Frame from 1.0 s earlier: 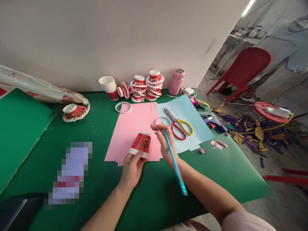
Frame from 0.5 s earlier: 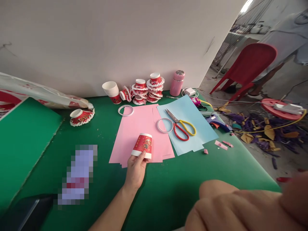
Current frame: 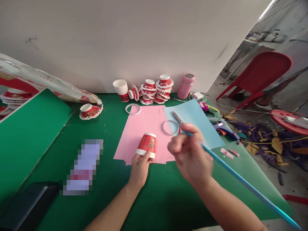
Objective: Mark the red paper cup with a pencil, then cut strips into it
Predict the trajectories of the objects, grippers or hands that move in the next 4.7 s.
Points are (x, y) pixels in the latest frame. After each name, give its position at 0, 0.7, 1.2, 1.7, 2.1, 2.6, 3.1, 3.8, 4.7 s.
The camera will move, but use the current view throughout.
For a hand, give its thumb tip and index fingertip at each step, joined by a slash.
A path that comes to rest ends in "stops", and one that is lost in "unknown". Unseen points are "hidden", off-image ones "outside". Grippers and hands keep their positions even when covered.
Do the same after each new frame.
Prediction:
blue pencil: (226, 167) (176, 137) (177, 140) (177, 140) (177, 139) (178, 138) (177, 139) (178, 138) (176, 138)
right hand: (195, 140)/(177, 138) (154, 139)/(155, 145) (152, 142)/(154, 146) (151, 143)/(153, 147) (152, 143)/(155, 147) (154, 142)/(157, 147) (152, 143)/(154, 147) (154, 143)/(157, 147) (151, 142)/(153, 146)

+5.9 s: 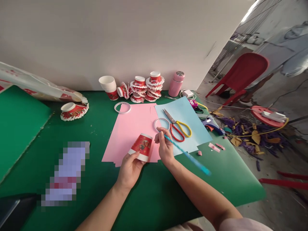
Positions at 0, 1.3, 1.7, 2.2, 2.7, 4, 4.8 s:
blue pencil: (181, 149) (171, 140) (169, 139) (166, 139) stops
right hand: (162, 131)/(157, 130) (146, 140)/(142, 142) (143, 142)/(145, 145) (140, 143)/(144, 146) stops

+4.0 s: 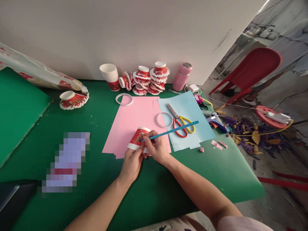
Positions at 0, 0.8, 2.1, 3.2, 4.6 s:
blue pencil: (170, 132) (169, 132) (168, 131) (170, 129) (167, 153)
right hand: (142, 137)/(146, 140) (142, 137)/(145, 140) (141, 136)/(145, 140) (144, 136)/(147, 140) (156, 129)/(154, 120)

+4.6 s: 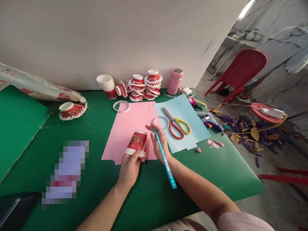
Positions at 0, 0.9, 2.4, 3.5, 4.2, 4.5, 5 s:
blue pencil: (163, 155) (167, 134) (165, 132) stops
right hand: (151, 132)/(149, 124) (143, 138)/(145, 142) (139, 138)/(143, 143) stops

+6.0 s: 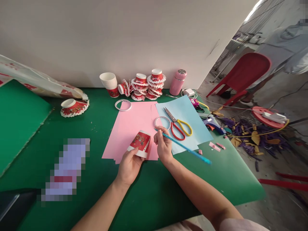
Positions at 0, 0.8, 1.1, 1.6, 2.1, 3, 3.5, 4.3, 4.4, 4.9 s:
blue pencil: (182, 146) (174, 153) (180, 135) (171, 137) (170, 137) (170, 135) stops
left hand: (140, 145)/(141, 141) (135, 144)/(138, 138) (139, 145)/(139, 141) (145, 149)/(147, 143) (146, 148)/(148, 152) (146, 149)/(149, 147) stops
right hand: (159, 130)/(154, 129) (161, 129)/(157, 123) (161, 127)/(151, 132) (145, 138)/(147, 143) (144, 141)/(146, 145) stops

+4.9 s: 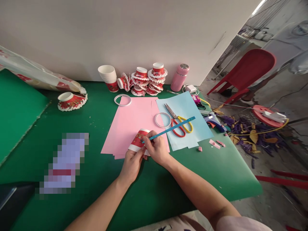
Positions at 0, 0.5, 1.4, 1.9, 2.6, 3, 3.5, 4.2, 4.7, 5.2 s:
blue pencil: (168, 130) (168, 130) (168, 127) (167, 126) (168, 155) (166, 153) (180, 136) (170, 131) (169, 132) (168, 132)
left hand: (146, 144)/(147, 142) (146, 144)/(147, 140) (146, 144)/(147, 143) (146, 145)/(146, 142) (140, 144)/(143, 136) (146, 147)/(146, 146) (141, 142)/(142, 141) (144, 144)/(145, 144) stops
right hand: (143, 136)/(147, 141) (142, 136)/(146, 141) (145, 137)/(148, 141) (144, 136)/(149, 142) (153, 132)/(152, 123) (151, 131)/(149, 125) (156, 127)/(146, 131) (144, 135)/(147, 139) (143, 136)/(146, 141) (141, 137)/(145, 140)

